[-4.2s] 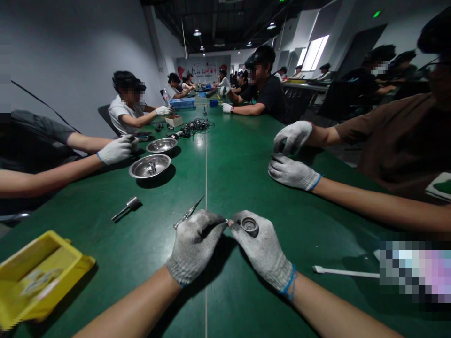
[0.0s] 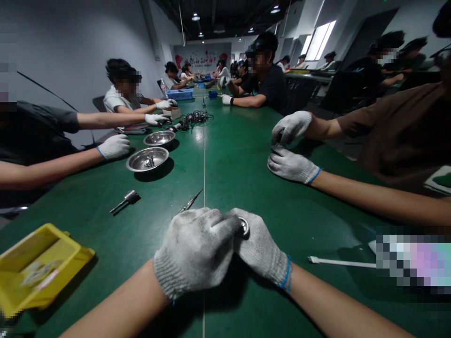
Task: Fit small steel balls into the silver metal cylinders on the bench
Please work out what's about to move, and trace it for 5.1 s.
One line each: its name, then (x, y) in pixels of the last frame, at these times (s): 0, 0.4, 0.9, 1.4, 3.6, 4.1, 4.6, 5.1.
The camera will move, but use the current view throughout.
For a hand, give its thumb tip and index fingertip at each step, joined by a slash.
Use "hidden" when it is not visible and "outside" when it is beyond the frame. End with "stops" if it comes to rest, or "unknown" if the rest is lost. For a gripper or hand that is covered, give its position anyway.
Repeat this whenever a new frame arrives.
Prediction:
silver metal cylinder with open cup end: (242, 227) (243, 224) (239, 229) (239, 229) (245, 219) (247, 222) (219, 207) (209, 204)
left hand: (228, 233)/(238, 225) (230, 230)/(233, 230) (239, 237)/(242, 245) (236, 235)/(240, 249) unknown
right hand: (225, 233)/(227, 236) (224, 219)/(222, 213) (217, 227)/(216, 221) (217, 226)/(216, 219) (227, 215)/(229, 220) (229, 214)/(226, 214) unknown

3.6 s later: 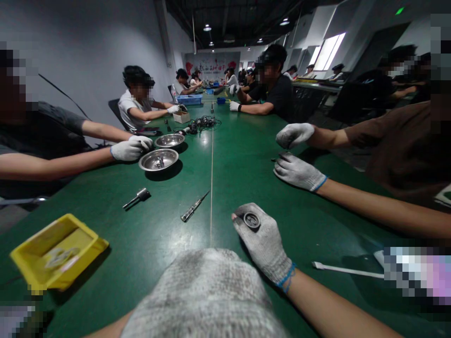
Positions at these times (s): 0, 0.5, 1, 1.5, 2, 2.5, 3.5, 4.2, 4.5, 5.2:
silver metal cylinder with open cup end: (252, 221) (253, 223) (226, 208) (216, 205) (232, 214) (233, 216) (236, 217) (235, 219) (235, 219) (239, 215)

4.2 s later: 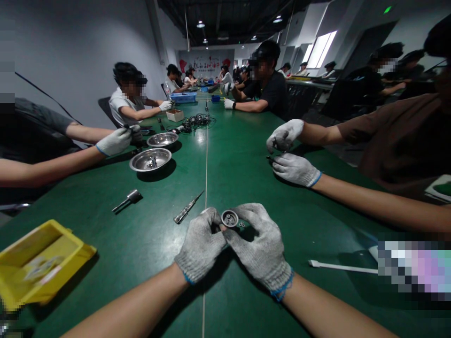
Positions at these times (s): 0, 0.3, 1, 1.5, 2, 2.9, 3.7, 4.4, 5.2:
silver metal cylinder with open cup end: (230, 220) (229, 220) (233, 216) (232, 220) (233, 217) (232, 220) (231, 221) (240, 212) (235, 215)
right hand: (225, 223)/(228, 215) (225, 223)/(228, 215) (229, 220)/(232, 213) (227, 223)/(230, 215) (228, 221)/(232, 214) (227, 223)/(231, 215) (227, 223)/(231, 216) (233, 217)/(238, 209) (228, 220)/(234, 212)

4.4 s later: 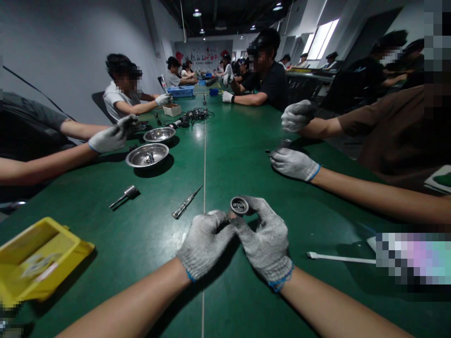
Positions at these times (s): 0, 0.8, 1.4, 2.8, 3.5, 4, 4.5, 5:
left hand: (236, 223)/(233, 234) (237, 226)/(239, 231) (234, 219)/(237, 215) (234, 221)/(235, 226) (234, 223)/(234, 229) (235, 222)/(237, 225) (234, 222)/(234, 229) (234, 222)/(233, 229)

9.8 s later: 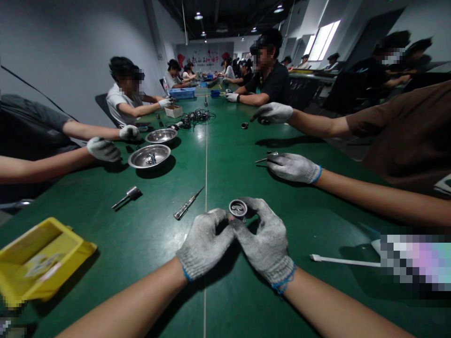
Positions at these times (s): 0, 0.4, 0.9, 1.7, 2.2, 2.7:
left hand: (236, 225)/(238, 228) (237, 225)/(238, 230) (237, 225)/(240, 226) (231, 221)/(233, 225) (231, 223)/(229, 234) (234, 225)/(238, 231)

